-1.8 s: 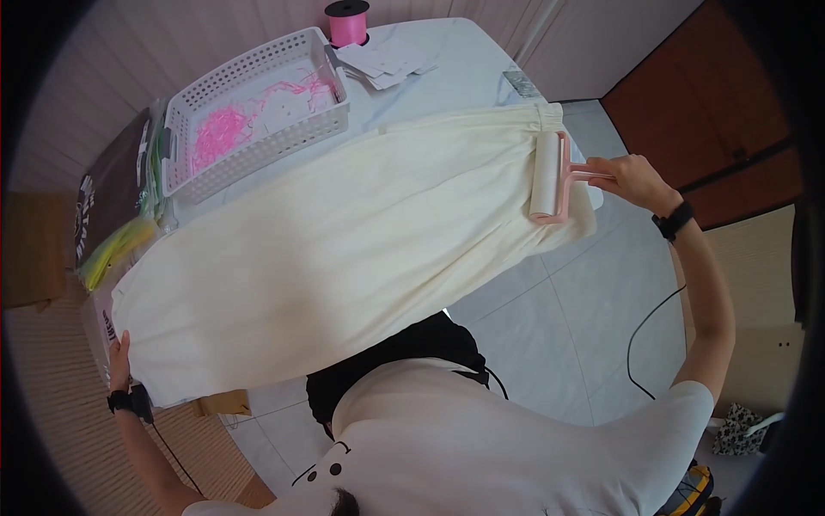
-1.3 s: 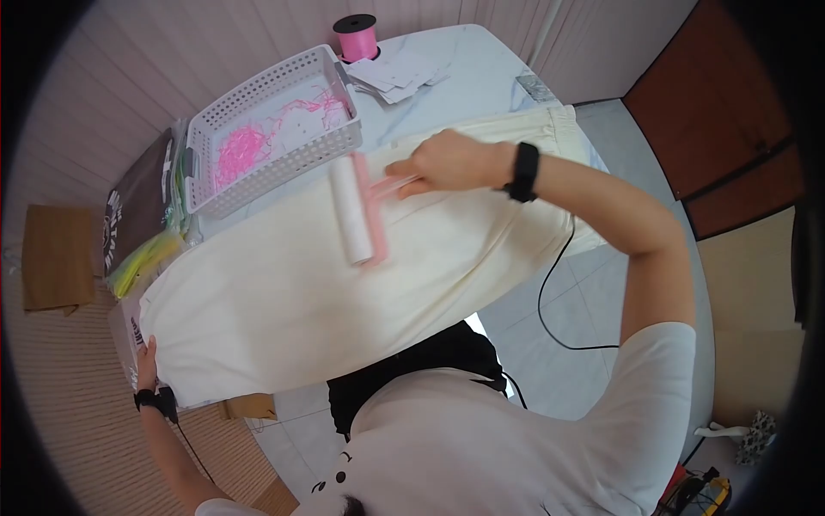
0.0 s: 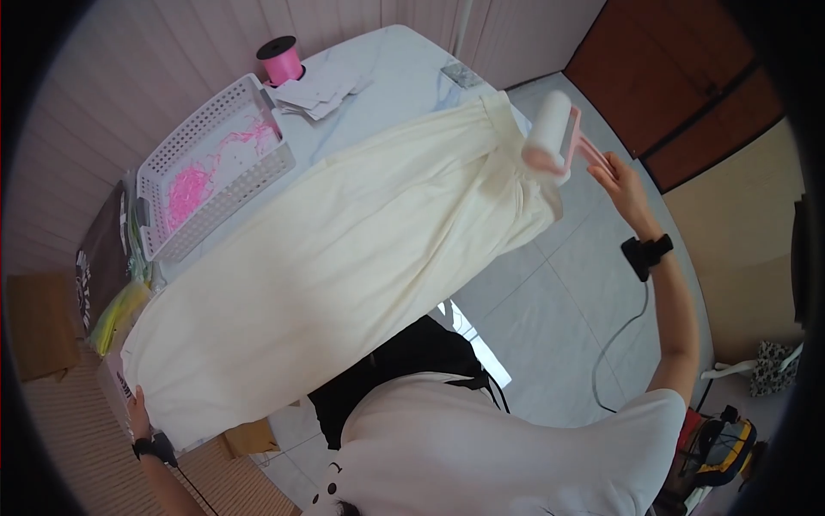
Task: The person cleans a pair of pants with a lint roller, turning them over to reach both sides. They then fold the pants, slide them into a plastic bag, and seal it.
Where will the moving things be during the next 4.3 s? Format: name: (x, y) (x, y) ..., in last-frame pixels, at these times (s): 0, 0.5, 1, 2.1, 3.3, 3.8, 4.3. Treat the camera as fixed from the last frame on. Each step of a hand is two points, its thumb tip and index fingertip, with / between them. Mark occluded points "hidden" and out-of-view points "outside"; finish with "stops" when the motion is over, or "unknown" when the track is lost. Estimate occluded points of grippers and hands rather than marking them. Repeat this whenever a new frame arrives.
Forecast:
cream pants: (338, 264) (314, 272) (309, 286) (325, 278) (278, 352) (265, 339) (271, 294)
pink lint roller: (559, 135) (494, 57) (608, 3) (566, 153) hidden hidden outside
left hand: (138, 385)/(144, 388) (127, 392)/(132, 392) (110, 402)/(117, 391) (242, 421)/(212, 387) (235, 409)/(206, 389) (159, 424)/(152, 408) (112, 380)/(109, 360)
right hand: (586, 171)/(594, 168) (494, 105)/(506, 102) (569, 62)/(580, 68) (540, 196)/(546, 201) unknown

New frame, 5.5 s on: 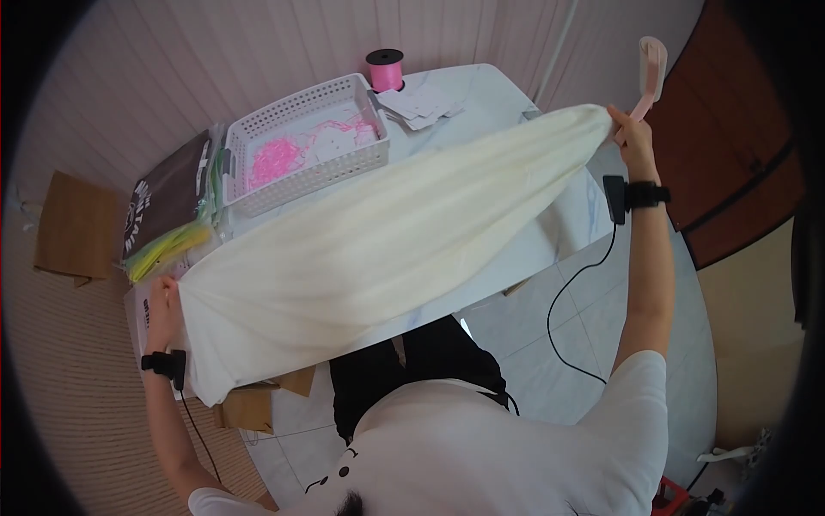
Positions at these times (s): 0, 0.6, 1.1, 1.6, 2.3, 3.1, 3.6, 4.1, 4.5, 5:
cream pants: (387, 245) (350, 239) (370, 254) (305, 280) (322, 293) (385, 281) (383, 262) (374, 263) (385, 264) (405, 246)
pink lint roller: (651, 74) (552, 103) (592, 127) (413, 172) (202, 322) (345, 258) (548, 186) (488, 175) (593, 160) (572, 162)
left hand: (175, 287)/(172, 285) (178, 323)/(160, 316) (163, 312)/(155, 316) (160, 311)/(168, 318) (168, 333)/(167, 334) (163, 333)/(169, 335) (145, 326)/(148, 328) (143, 325)/(145, 330) (143, 325)/(148, 330) (161, 349)/(148, 336)
right hand: (610, 106)/(614, 114) (550, 138)/(559, 149) (590, 164)/(594, 173) (458, 181)/(461, 165) (219, 314)/(223, 293) (384, 254)/(394, 231) (577, 189)/(588, 178) (520, 175)/(532, 164) (616, 178)/(628, 183) (581, 205)/(582, 194)

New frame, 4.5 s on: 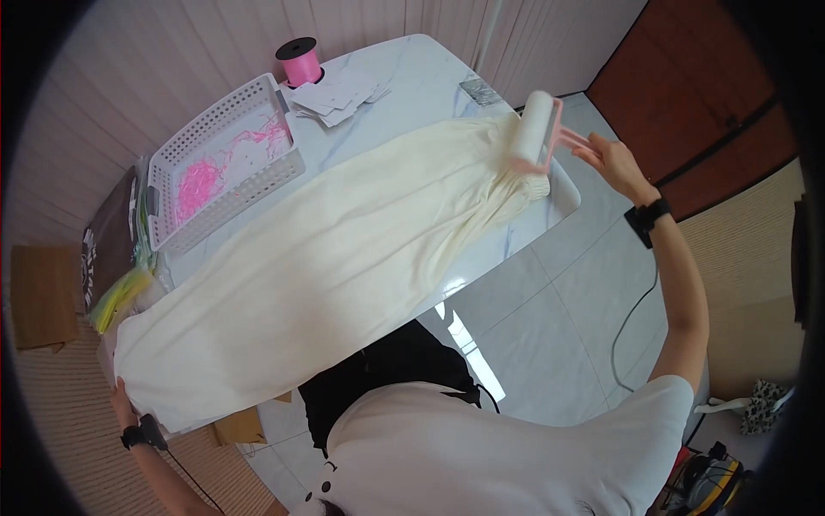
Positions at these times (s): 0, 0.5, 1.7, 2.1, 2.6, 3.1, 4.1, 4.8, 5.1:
cream pants: (335, 264) (327, 269) (294, 265) (303, 259) (305, 263) (234, 306) (252, 297) (272, 299) (269, 294)
pink lint roller: (544, 133) (515, 140) (503, 111) (491, 114) (531, 125) (171, 299) (238, 293) (137, 364) (224, 302)
left hand: (118, 376)/(124, 377) (135, 400)/(122, 388) (118, 371)/(114, 372) (146, 382)/(134, 388) (152, 405)/(142, 409) (135, 400)/(124, 393) (145, 399)/(136, 388) stops
right hand: (573, 153)/(589, 157) (531, 190)/(534, 173) (510, 138)/(510, 140) (487, 148)/(501, 152) (540, 157)/(542, 160) (262, 280)/(247, 256) (309, 254)/(286, 236) (152, 355)/(144, 341) (277, 276)/(260, 258)

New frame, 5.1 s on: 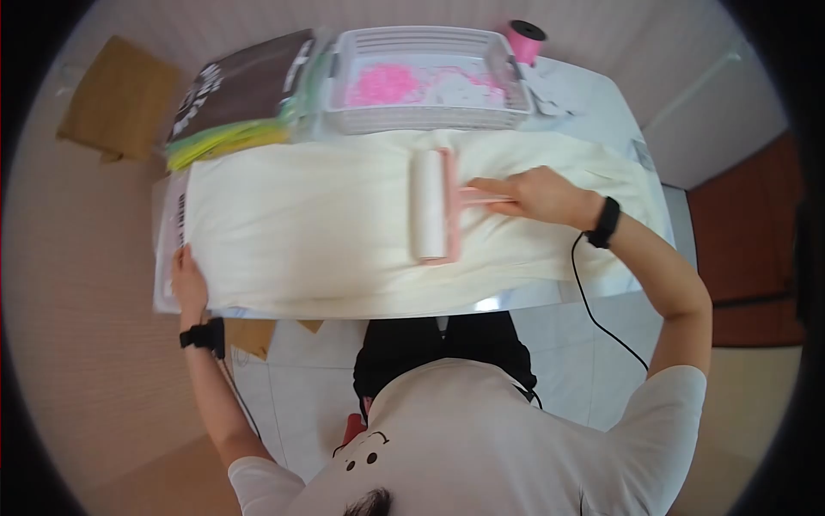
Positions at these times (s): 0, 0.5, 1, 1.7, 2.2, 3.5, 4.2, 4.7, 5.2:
cream pants: (406, 222) (457, 221) (473, 217) (463, 212) (463, 212) (474, 216) (507, 242) (494, 226) (466, 222)
pink lint roller: (443, 204) (554, 211) (667, 213) (680, 174) (626, 113) (627, 121) stops
left hand: (189, 263)/(186, 247) (229, 230)/(211, 211) (228, 234)/(211, 210) (230, 235)/(211, 212) (233, 237)/(211, 212) (235, 172)/(224, 142) (177, 209)/(172, 196) (193, 166)/(189, 160) (351, 298)/(356, 259)
right hand: (492, 211)/(476, 185) (573, 226)/(562, 198) (673, 232)/(670, 215) (688, 201)/(684, 189) (625, 131)/(631, 132) (646, 180)/(652, 182) (711, 295)/(711, 271) (684, 183)/(680, 178) (657, 240)/(664, 235)

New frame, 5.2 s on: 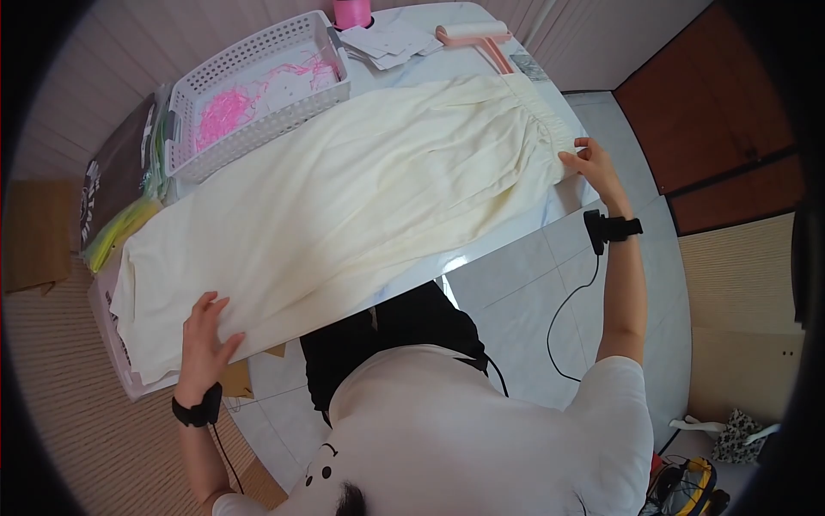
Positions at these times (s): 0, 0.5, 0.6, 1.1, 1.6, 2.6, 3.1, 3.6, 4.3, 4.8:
cream pants: (351, 209) (351, 200) (344, 202) (326, 191) (323, 204) (277, 232) (270, 236) (191, 295) (195, 279) (180, 335)
left hand: (235, 336)/(223, 302) (211, 320)/(205, 312) (211, 303)/(206, 290) (460, 229)/(496, 151) (483, 219)/(503, 174) unknown
right hand: (563, 153)/(573, 144) (560, 147)/(574, 128) (552, 137)/(563, 123) (578, 234)/(573, 236) (591, 179)/(589, 169) unknown

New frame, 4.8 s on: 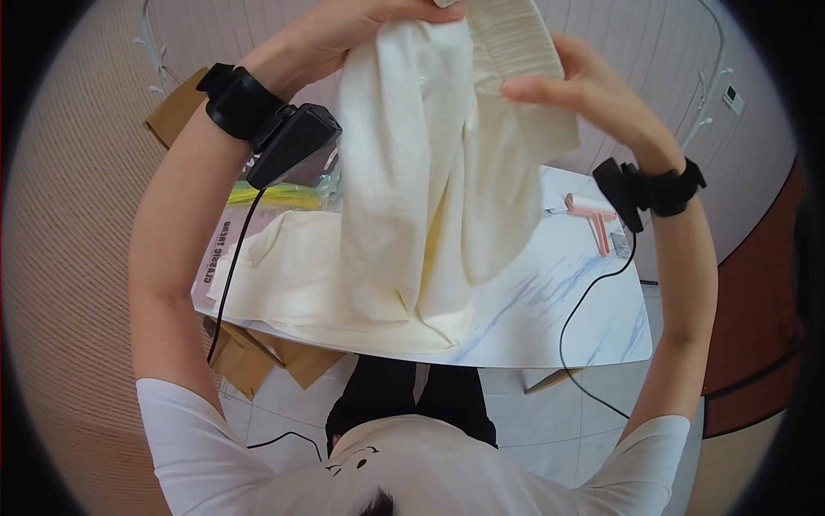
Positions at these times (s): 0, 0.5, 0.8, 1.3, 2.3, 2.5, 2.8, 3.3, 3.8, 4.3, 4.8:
cream pants: (419, 252) (421, 254) (415, 264) (444, 249) (444, 291) (463, 290) (497, 268) (497, 256) (490, 296) (481, 296) (450, 295)
left hand: (460, 13)/outside (451, 102)/(467, 55) (484, 116)/(483, 73) (388, 225)/(390, 210) (345, 334)/(362, 324) (320, 307)/(338, 298) (279, 180)/(281, 178) (278, 164)/(272, 160) (298, 331)/(300, 323) (293, 271)/(278, 239) (316, 294)/(309, 257)
right hand: (510, 84)/(501, 59) (537, 125)/(520, 77) (481, 144)/(452, 81) outside (677, 265)/(673, 257) (681, 266)/(677, 259) (687, 207)/(685, 202) (671, 211)/(674, 210) (658, 303)/(654, 297) (632, 278)/(640, 278) (636, 290)/(647, 284)

